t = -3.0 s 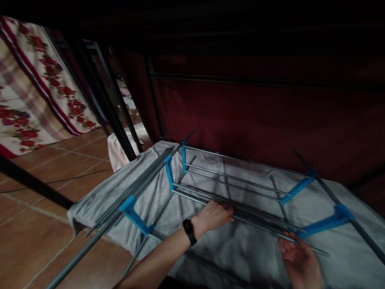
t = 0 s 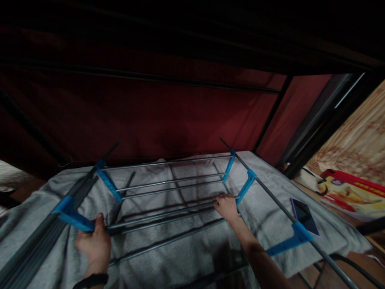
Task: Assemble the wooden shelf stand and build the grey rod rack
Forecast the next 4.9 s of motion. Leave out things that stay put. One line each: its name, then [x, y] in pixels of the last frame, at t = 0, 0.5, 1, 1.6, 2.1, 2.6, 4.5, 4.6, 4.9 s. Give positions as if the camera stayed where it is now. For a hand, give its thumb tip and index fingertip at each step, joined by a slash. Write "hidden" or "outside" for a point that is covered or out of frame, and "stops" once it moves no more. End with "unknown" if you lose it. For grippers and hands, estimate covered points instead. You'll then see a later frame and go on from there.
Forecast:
grey metal rod: [174, 211] [184, 211] [182, 212] [183, 210] [183, 212] [181, 213] hidden [186, 216] [185, 202]
right hand: [217, 203]/[213, 201] [218, 203]/[216, 201] [219, 205]/[217, 202] [218, 204]/[218, 200] [218, 205]/[217, 201] [209, 210]/[205, 203] unknown

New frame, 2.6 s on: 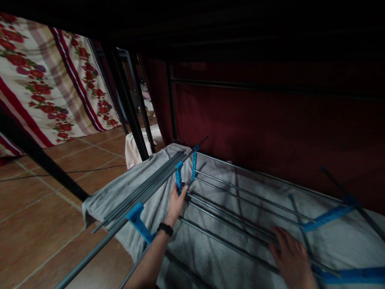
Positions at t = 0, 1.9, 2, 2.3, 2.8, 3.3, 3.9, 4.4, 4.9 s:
grey metal rod: [238, 221] hidden [242, 228] [246, 214] [247, 207] [233, 201] [240, 190] [240, 186] [240, 185]

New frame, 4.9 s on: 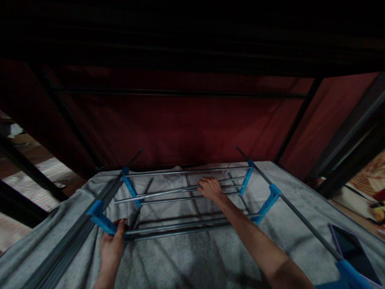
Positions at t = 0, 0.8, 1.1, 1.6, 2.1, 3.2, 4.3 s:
grey metal rod: [188, 189] [189, 192] [186, 192] [194, 196] [196, 196] [193, 193] [190, 188]
left hand: [125, 220]/[125, 223] [124, 221]/[125, 225] [124, 222]/[125, 226] [123, 221]/[125, 227] [120, 227]/[115, 227] [141, 191]/[139, 193] [140, 201]/[136, 197]
right hand: [200, 187]/[199, 187] [200, 190]/[200, 191] [199, 188]/[199, 190] [200, 198]/[206, 197] [203, 199]/[208, 199] [207, 194]/[206, 194] [238, 184]/[247, 180]

